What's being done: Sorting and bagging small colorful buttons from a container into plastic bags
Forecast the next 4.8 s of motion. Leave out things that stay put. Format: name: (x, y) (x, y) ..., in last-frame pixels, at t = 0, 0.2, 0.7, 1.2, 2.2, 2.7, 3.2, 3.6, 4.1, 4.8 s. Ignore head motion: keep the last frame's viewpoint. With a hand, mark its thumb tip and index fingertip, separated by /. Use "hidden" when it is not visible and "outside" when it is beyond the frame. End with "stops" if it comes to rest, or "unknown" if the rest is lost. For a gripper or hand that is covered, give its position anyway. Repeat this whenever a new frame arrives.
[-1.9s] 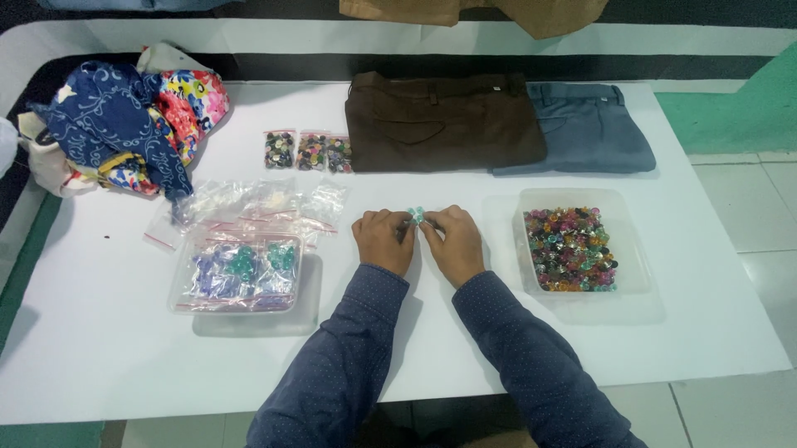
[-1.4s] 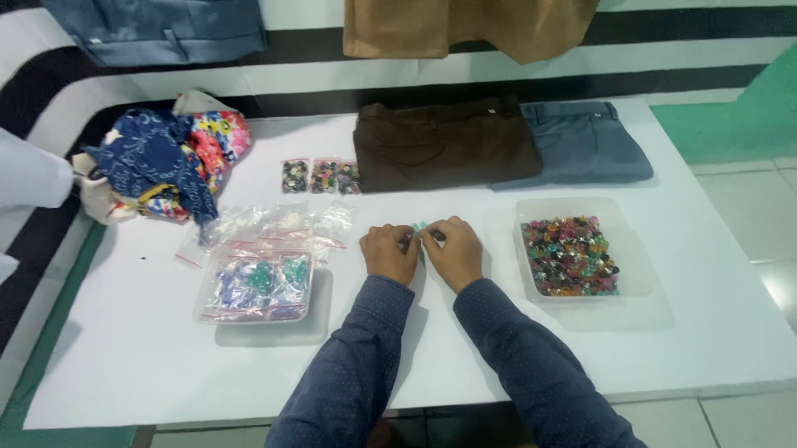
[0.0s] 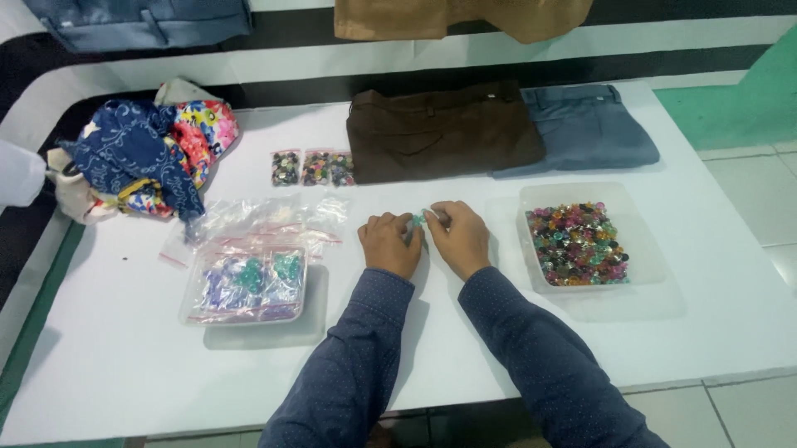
left hand: (416, 230)/(410, 221) (412, 229)/(410, 220) (411, 227)/(408, 217) (414, 230)/(411, 224) (417, 232)/(414, 225) (408, 220)/(410, 211) (412, 217)/(415, 214) (422, 216)/(422, 209) (541, 236)/(553, 226) (557, 236)/(555, 229)
right hand: (428, 214)/(433, 211) (431, 214)/(429, 215) (430, 221)/(428, 218) (431, 221)/(428, 220) (424, 226)/(427, 223) (434, 209)/(426, 201) (434, 214)/(427, 209) (442, 228)/(434, 213) (601, 227)/(609, 229) (633, 233)/(606, 227)

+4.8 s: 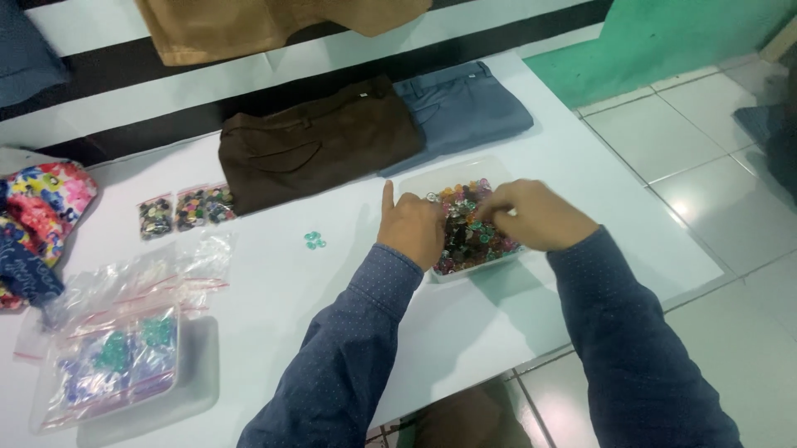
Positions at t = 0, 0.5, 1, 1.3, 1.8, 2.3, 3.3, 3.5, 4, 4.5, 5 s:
teal button: hidden hidden hidden hidden hidden hidden hidden hidden hidden (361, 221) (304, 257)
teal button: hidden hidden hidden hidden hidden hidden hidden hidden (439, 201) (364, 222) (311, 253)
left hand: (435, 230)/(436, 223) (442, 232)/(447, 223) (442, 217)/(453, 203) (440, 214)/(450, 206) (456, 202)/(461, 199) (435, 203)/(440, 197) (422, 211)/(429, 207) (422, 211)/(429, 206) (431, 207)/(435, 198) (362, 227)/(364, 217) (306, 268)/(307, 259)
right hand: (495, 211)/(474, 210) (501, 211)/(484, 212) (487, 203)/(476, 198) (476, 212)/(459, 196) (475, 181)/(471, 172) (475, 215)/(467, 211) (454, 221)/(448, 208) (470, 212)/(463, 207) (450, 207)/(439, 196) (365, 229)/(362, 217) (319, 255)/(315, 248)

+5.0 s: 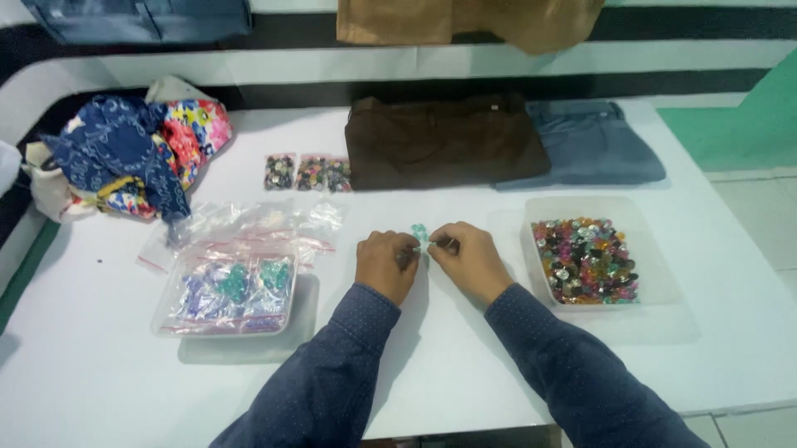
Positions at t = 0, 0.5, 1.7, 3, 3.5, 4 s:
left hand: (412, 258)/(415, 249) (410, 255)/(412, 246) (407, 256)/(410, 247) (569, 277)/(580, 273) (552, 260)/(558, 248) (561, 275)/(553, 267)
right hand: (433, 249)/(430, 241) (426, 252)/(426, 244) (434, 262)/(434, 248) (638, 293)/(623, 278) (581, 274)/(554, 244) (616, 274)/(596, 254)

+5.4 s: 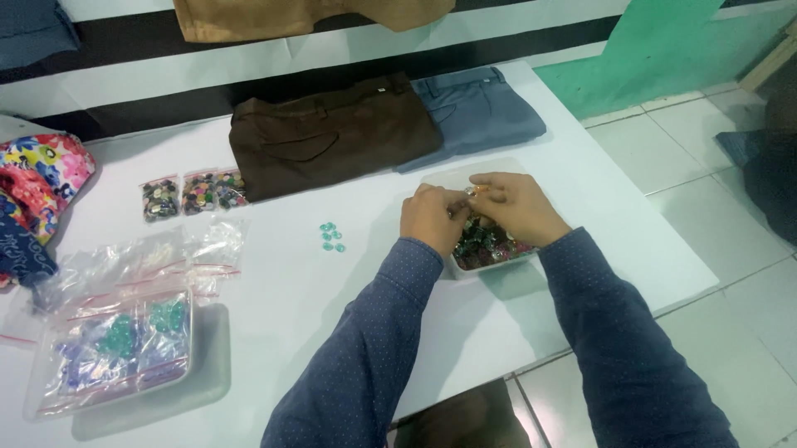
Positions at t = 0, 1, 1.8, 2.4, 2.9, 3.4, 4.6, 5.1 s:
left hand: (463, 209)/(468, 202) (456, 206)/(463, 196) (412, 221)/(412, 210) (319, 268)/(320, 256) (317, 264)/(320, 254) (318, 258)/(317, 251) (311, 253)/(311, 239) (302, 249)/(300, 232)
right hand: (475, 203)/(470, 182) (477, 205)/(465, 202) (430, 208)/(425, 200) (332, 258)/(325, 256) (330, 249)/(325, 249) (329, 247)/(325, 246) (329, 239)/(324, 236) (326, 240)/(325, 231)

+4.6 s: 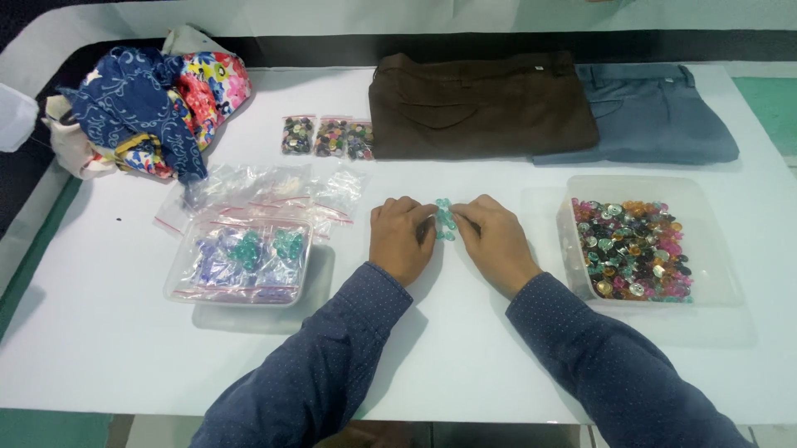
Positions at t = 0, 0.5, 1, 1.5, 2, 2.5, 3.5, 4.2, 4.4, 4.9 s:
small clear zip bag: hidden hidden hidden hidden (312, 195) (312, 190) (394, 174) (390, 172) (393, 185) (399, 182)
left hand: (430, 226)/(432, 211) (422, 219)/(423, 201) (407, 262)/(400, 246) (396, 269)/(393, 270) (392, 272)/(391, 278) (393, 272)/(389, 267) (417, 194)/(408, 182) (402, 184)/(406, 191) (404, 187)/(406, 198) (405, 194)/(403, 209)
right hand: (456, 217)/(449, 212) (454, 217)/(453, 208) (390, 236)/(388, 228) (315, 219)/(315, 206) (328, 209)/(327, 203) (340, 200)/(326, 193) (423, 172)/(412, 166) (406, 200)/(399, 174) (405, 203)/(398, 181) (417, 196)/(410, 180)

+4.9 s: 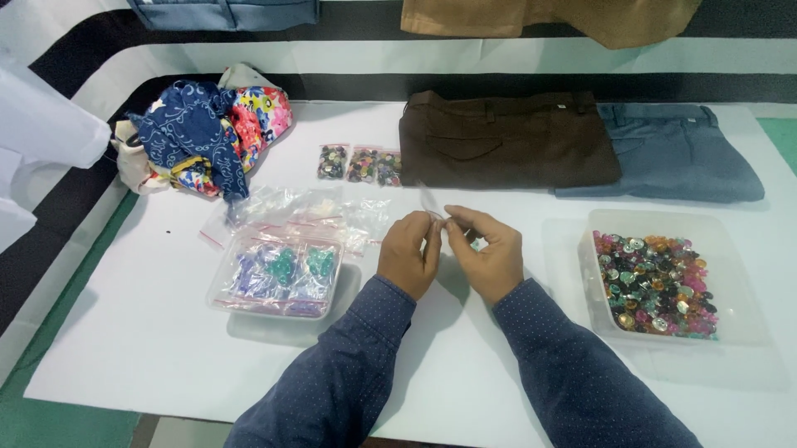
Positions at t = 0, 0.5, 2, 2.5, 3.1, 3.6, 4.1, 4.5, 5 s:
small clear zip bag: (433, 212) (433, 229) (432, 235) (430, 242) (427, 237) stops
teal button: (464, 232) (464, 232) (464, 232) (464, 232) (464, 232) (456, 226) (434, 209) (419, 243) hidden
left hand: (438, 223)/(436, 237) (427, 231)/(429, 221) (450, 247)/(440, 217) (450, 251)/(446, 221) (444, 240)/(430, 203) (441, 239)/(433, 208) (443, 237)/(430, 204) (450, 244)/(432, 203) (444, 235)/(428, 203)
right hand: (451, 226)/(444, 211) (440, 235)/(436, 217) (428, 239)/(445, 238) (430, 259)/(429, 239) (480, 220)/(467, 209) (458, 228)/(452, 221) (436, 214)/(433, 201) (444, 218)/(443, 216) (469, 232)/(466, 218)

